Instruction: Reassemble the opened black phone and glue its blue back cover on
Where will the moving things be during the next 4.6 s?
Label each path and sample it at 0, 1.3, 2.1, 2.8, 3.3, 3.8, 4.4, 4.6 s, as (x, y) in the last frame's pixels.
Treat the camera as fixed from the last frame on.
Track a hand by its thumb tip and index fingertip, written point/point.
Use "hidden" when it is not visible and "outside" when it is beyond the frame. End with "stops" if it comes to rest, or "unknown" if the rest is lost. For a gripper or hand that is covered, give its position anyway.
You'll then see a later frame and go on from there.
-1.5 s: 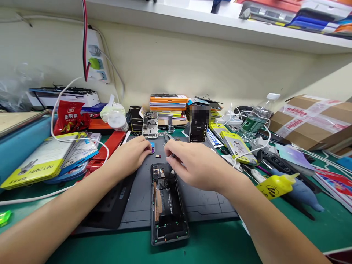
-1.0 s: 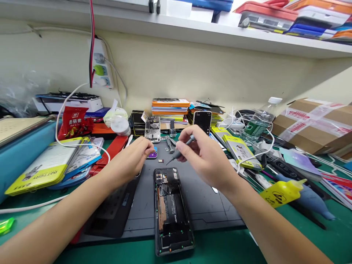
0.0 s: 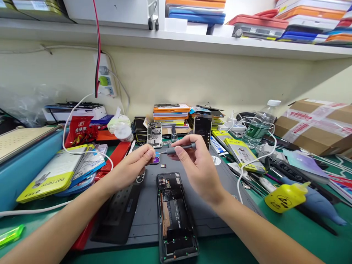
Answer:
gray precision screwdriver: (178, 150) (177, 150) (177, 149) (178, 148) (179, 148) (177, 163) (174, 166) (172, 167)
left hand: (154, 149)/(152, 161) (155, 147)/(151, 162) (152, 147)/(156, 151) (156, 153)/(157, 155) (157, 154)/(156, 154) (155, 164)/(159, 164) stops
right hand: (177, 146)/(178, 145) (174, 150)/(176, 147) (177, 145)/(180, 145) (178, 141)/(183, 143) (177, 141)/(183, 143) (171, 167)/(170, 166) (170, 170)/(167, 170) (169, 172)/(164, 171)

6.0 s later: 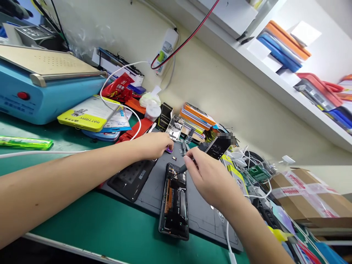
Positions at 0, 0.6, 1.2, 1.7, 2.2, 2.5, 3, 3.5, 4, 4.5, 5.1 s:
gray precision screwdriver: (184, 167) (193, 161) (180, 147) (179, 147) (176, 146) (174, 146) (174, 146) (174, 146) (174, 146) (192, 156) (189, 169)
left hand: (171, 152)/(172, 147) (167, 152)/(171, 147) (161, 151)/(170, 154) (162, 151)/(170, 153) (162, 145)/(168, 149) (168, 146)/(165, 144) (167, 144)/(165, 142) (163, 141)/(166, 145) stops
right hand: (187, 158)/(188, 165) (193, 152)/(193, 149) (172, 148)/(174, 147) (170, 149)/(171, 147) (168, 148)/(169, 146) (167, 148)/(168, 145) (166, 147)/(169, 147) (165, 148)/(166, 146) (167, 148)/(167, 149) (180, 157)/(180, 158) (179, 170)/(178, 171)

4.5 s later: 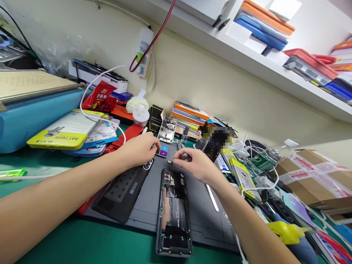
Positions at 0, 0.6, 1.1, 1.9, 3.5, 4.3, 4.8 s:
gray precision screwdriver: (186, 157) (185, 171) (185, 170) (185, 172) (190, 177) (187, 180) (186, 176)
right hand: (173, 160)/(174, 161) (174, 174)/(173, 176) (171, 174)/(171, 177) (172, 175)/(172, 178) (187, 176)/(173, 171) (187, 181)/(171, 176) (178, 177)/(173, 177)

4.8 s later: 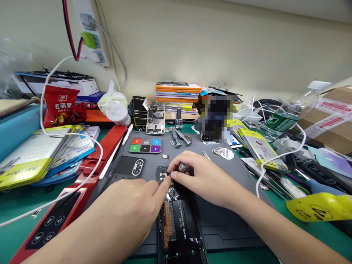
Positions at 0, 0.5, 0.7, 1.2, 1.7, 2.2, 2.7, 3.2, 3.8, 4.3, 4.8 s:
gray precision screwdriver: (185, 169) (185, 163) (189, 159) (188, 164) (185, 171) (189, 160) (183, 164) (182, 165) (182, 166) (185, 166) (185, 181)
left hand: (147, 200)/(166, 187) (151, 197)/(165, 188) (148, 195)/(165, 183) (158, 186)/(163, 177) (150, 179)/(153, 177) (151, 196)/(156, 201) (139, 191)/(150, 193) (144, 197)/(156, 196) (149, 200)/(168, 187) (153, 198)/(168, 188) (151, 203)/(170, 187)
right hand: (175, 173)/(169, 174) (175, 164)/(173, 168) (176, 159)/(168, 158) (168, 166)/(161, 163) (166, 177)/(154, 172) (173, 164)/(172, 166) (169, 167)/(169, 174) (168, 169)/(169, 176) (169, 169)/(168, 174) (178, 168)/(165, 168) (191, 177)/(169, 178)

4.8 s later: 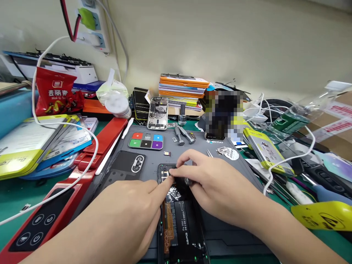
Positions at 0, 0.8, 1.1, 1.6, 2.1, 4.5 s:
gray precision screwdriver: (189, 181) (192, 175) (191, 178) (195, 166) (191, 175) (194, 164)
left hand: (152, 203)/(172, 186) (147, 201)/(174, 182) (153, 197)/(180, 178) (156, 193)/(182, 179) (155, 199)/(178, 181) (154, 207)/(167, 207)
right hand: (196, 178)/(172, 177) (193, 175)/(172, 174) (194, 176)/(171, 177) (194, 169)/(172, 164) (191, 176)/(171, 173) (176, 165)/(175, 172)

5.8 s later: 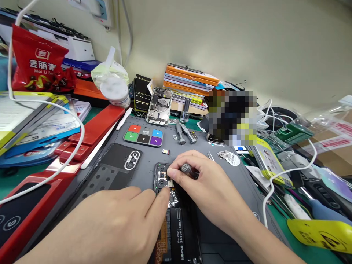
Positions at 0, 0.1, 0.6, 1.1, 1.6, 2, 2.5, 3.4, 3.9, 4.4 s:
gray precision screwdriver: (190, 171) (190, 171) (189, 171) (189, 173) (190, 181) (186, 172) (202, 165) (301, 159) (324, 214) outside
left hand: (147, 213)/(162, 212) (147, 213)/(163, 211) (145, 215)/(164, 205) (142, 211)/(161, 199) (149, 213)/(165, 206) (148, 209)/(163, 209) (156, 206)/(172, 186) (160, 228)/(161, 249) (154, 235)/(159, 252) (160, 252)/(173, 232)
right hand: (172, 169)/(169, 175) (172, 169)/(170, 176) (172, 170)/(170, 176) (174, 171)/(167, 174) (193, 179)/(170, 176) (192, 182)/(177, 190) (202, 168)/(182, 160) (280, 160)/(270, 147) (332, 226)/(307, 205) outside

